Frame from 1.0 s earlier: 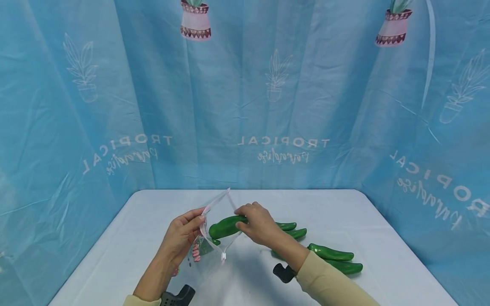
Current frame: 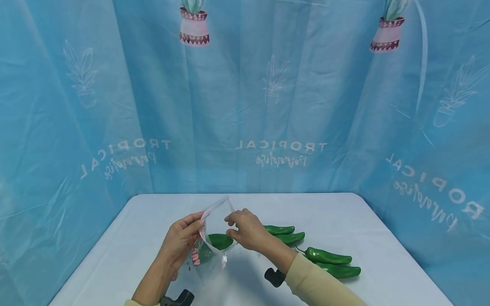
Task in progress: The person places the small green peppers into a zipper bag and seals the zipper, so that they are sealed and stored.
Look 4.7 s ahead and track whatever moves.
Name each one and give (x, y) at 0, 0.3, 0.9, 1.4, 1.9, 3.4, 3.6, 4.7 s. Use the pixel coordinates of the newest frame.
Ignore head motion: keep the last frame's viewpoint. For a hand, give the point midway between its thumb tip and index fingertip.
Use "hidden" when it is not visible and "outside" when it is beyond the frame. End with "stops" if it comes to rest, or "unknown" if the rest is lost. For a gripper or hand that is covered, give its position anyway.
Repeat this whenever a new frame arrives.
green pepper: (217, 242) (206, 250) (205, 250) (204, 252) (203, 251) stops
green pepper: (338, 271) (338, 271) (338, 271) (338, 271) (338, 271) (338, 271) (338, 271) (327, 268)
right hand: (221, 226) (223, 225) (239, 225) (256, 228) (276, 232) (321, 256) (323, 258) (330, 268)

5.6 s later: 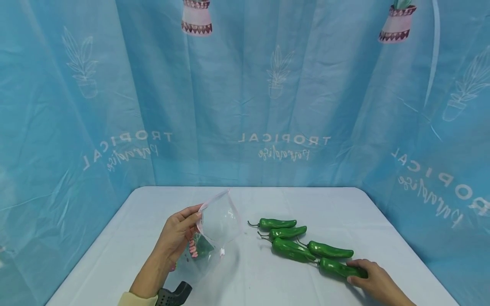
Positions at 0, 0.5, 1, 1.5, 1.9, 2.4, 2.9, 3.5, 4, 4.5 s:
green pepper: (340, 269) (340, 271) (339, 267) (332, 258) (319, 249) (301, 240) (282, 229) (262, 226) (252, 225) (243, 225)
right hand: (338, 271) (339, 272) (339, 268) (330, 259) (320, 249) (301, 239) (282, 233) (263, 228) (253, 225) (244, 223)

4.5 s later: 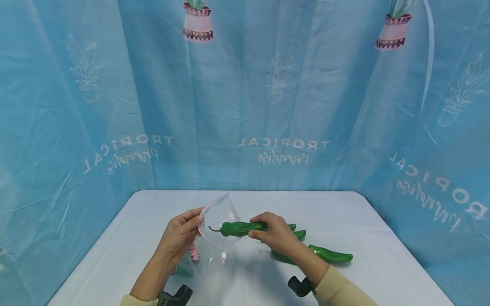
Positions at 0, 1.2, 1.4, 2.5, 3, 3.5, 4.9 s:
green pepper: (243, 229) (231, 229) (228, 230) (209, 245) stops
right hand: (244, 227) (228, 223) (226, 224) (236, 222) (259, 226) (284, 230) (326, 246)

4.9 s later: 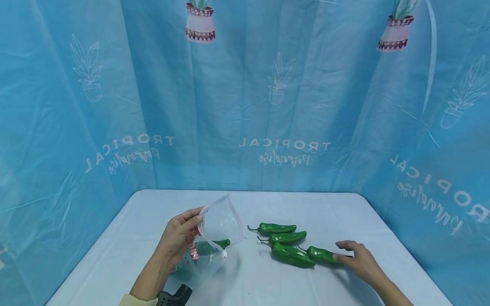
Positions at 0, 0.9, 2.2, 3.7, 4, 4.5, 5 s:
green pepper: (327, 257) (328, 256) (333, 252) (292, 238) (277, 234) (256, 234) (243, 233)
right hand: (327, 248) (330, 256) (338, 252) (291, 235) (279, 234) (262, 232) (249, 230)

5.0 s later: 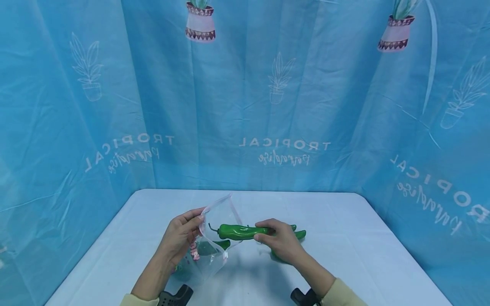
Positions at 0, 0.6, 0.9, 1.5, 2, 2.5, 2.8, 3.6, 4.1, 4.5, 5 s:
green pepper: (243, 233) (233, 233) (228, 234) (223, 236) (219, 236) (209, 240) (201, 246) hidden hidden hidden hidden
right hand: (249, 230) (237, 230) (234, 231) (227, 232) (223, 233) (220, 232) (224, 231) (248, 231) (261, 235) (270, 236) (281, 241)

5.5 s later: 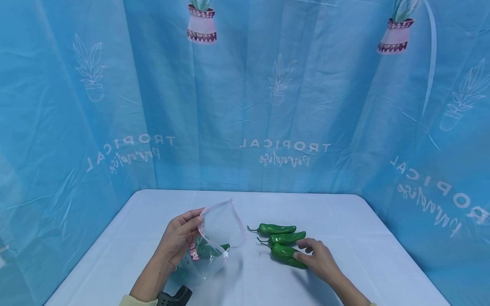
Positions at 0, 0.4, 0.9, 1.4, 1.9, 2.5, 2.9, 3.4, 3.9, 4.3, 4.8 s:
green pepper: (290, 256) (290, 256) (291, 256) (291, 256) (291, 256) (291, 256) (291, 255) (291, 251) (288, 246) (284, 242) (278, 239)
right hand: (289, 248) (293, 250) (295, 253) (295, 257) (294, 258) (295, 258) (296, 257) (295, 254) (293, 250) (290, 245) (285, 243)

